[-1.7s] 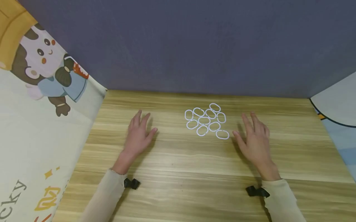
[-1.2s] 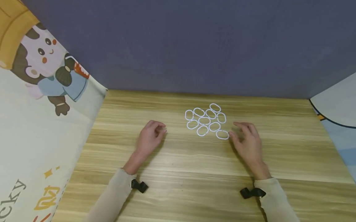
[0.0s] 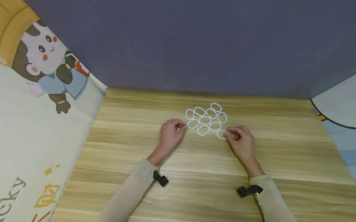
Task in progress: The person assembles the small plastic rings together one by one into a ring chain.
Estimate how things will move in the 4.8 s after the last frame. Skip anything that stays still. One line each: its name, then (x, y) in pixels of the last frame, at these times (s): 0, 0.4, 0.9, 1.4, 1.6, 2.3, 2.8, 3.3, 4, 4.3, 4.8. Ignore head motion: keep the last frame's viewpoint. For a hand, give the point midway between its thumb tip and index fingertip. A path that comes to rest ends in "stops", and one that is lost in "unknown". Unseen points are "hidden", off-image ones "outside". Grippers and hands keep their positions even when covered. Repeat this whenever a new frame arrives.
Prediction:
white oval plastic ring: (223, 134) (223, 134) (223, 132) (224, 135) (225, 134) (227, 132) (225, 131) (220, 132) (210, 125) (205, 124) (205, 121)
white oval plastic ring: (194, 124) (193, 124) (194, 124) (193, 126) (192, 126) (192, 123) (192, 118) (196, 121) (197, 119) (197, 119) (200, 117)
left hand: (188, 127) (190, 124) (190, 123) (187, 124) (187, 122) (189, 119) (190, 117) (193, 119) (193, 116) stops
right hand: (229, 133) (230, 132) (231, 131) (233, 132) (233, 132) (235, 129) (234, 128) (228, 128) (217, 118) (211, 116) (211, 114)

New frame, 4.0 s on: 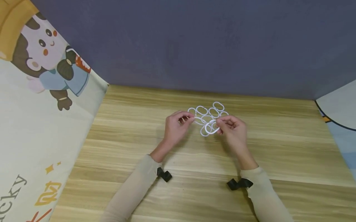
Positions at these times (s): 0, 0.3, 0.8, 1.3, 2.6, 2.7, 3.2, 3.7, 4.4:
white oval plastic ring: (212, 127) (208, 126) (208, 124) (207, 126) (209, 118) (208, 118) (207, 118) (203, 121) (198, 117)
white oval plastic ring: (200, 121) (200, 121) (202, 119) (202, 122) (200, 122) (203, 124) (204, 124) (200, 128) (194, 124)
right hand: (219, 121) (213, 118) (214, 116) (213, 120) (218, 118) (218, 118) (216, 117) (212, 121) (213, 120)

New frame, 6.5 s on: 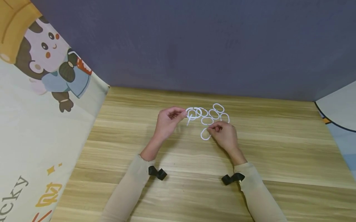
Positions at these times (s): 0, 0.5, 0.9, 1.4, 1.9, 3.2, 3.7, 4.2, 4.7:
white oval plastic ring: (194, 113) (194, 114) (197, 114) (201, 119) (205, 123) (204, 125) (200, 121) (199, 124) (210, 120)
white oval plastic ring: (189, 120) (191, 121) (194, 122) (196, 125) (199, 129) (197, 130) (194, 126) (192, 128) (208, 126)
white oval plastic ring: (206, 134) (208, 129) (212, 122) (218, 117) (216, 114) (213, 119) (212, 118) (209, 121) (213, 115)
left hand: (188, 112) (188, 114) (192, 113) (195, 117) (199, 121) (198, 123) (195, 120) (195, 122) (200, 118)
right hand: (212, 129) (215, 125) (217, 120) (223, 112) (224, 112) (220, 115) (221, 115) (220, 117) (221, 111)

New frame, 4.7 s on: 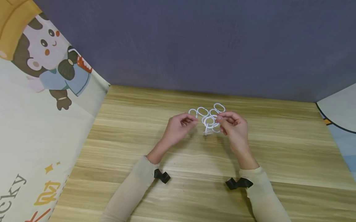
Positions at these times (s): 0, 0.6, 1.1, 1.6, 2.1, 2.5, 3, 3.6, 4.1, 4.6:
white oval plastic ring: (209, 125) (206, 130) (205, 129) (204, 129) (204, 129) (196, 123) (186, 117) (176, 109) (168, 105) (171, 108)
white oval plastic ring: (207, 131) (203, 138) (201, 135) (198, 135) hidden hidden hidden (172, 117) (167, 113) (171, 115)
white oval plastic ring: (212, 121) (210, 125) (210, 125) (209, 125) (208, 126) (206, 126) (196, 115) (180, 105) (171, 102) (173, 103)
left hand: (199, 122) (208, 132) (207, 129) (206, 129) (206, 127) (202, 125) (192, 114) (175, 103) (166, 99) (168, 100)
right hand: (220, 117) (219, 120) (219, 121) (218, 123) (217, 124) (218, 122) (222, 120) (225, 120) (224, 124) (223, 126)

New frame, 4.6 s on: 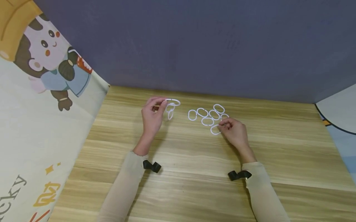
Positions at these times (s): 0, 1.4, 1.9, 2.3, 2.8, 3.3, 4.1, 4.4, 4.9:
white oval plastic ring: (171, 107) (177, 109) (182, 111) (186, 113) (187, 115) (188, 116) (189, 117) (191, 117) (196, 123)
white oval plastic ring: (171, 115) (176, 116) (179, 118) (183, 119) (185, 121) (186, 122) (188, 127) (188, 122) (193, 128)
white oval plastic ring: (173, 102) (180, 105) (185, 107) (189, 109) (190, 112) (192, 112) (193, 113) (195, 112) (198, 117)
white oval plastic ring: (216, 129) (214, 121) (211, 107) (205, 107) (196, 109) (196, 111) (201, 107) (203, 104) (199, 109)
left hand: (168, 100) (175, 103) (180, 106) (184, 109) (186, 112) (187, 113) (188, 113) (190, 114) (193, 121)
right hand: (222, 126) (220, 116) (218, 110) (212, 110) (203, 115) (202, 115) (205, 112) (204, 109) (202, 115)

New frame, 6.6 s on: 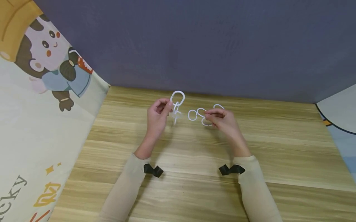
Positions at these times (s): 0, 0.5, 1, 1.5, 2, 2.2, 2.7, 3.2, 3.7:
white oval plastic ring: (176, 113) (171, 111) (170, 115) (170, 114) (171, 115) (172, 115) (174, 117) (178, 117) (182, 122)
white oval plastic ring: (176, 107) (169, 105) (169, 109) (170, 109) (171, 109) (172, 109) (174, 111) (179, 112) (184, 117)
white oval plastic ring: (177, 99) (170, 96) (172, 103) (173, 104) (174, 105) (175, 105) (177, 106) (181, 108) (187, 112)
white oval plastic ring: (207, 122) (207, 122) (207, 122) (209, 124) (212, 116) (213, 114) (212, 111) (211, 106) (206, 106)
left hand: (173, 103) (166, 100) (165, 99) (166, 100) (168, 100) (169, 100) (171, 101) (176, 102) (183, 106)
right hand: (208, 115) (215, 117) (214, 119) (215, 121) (218, 114) (219, 112) (219, 108) (218, 104) (214, 104)

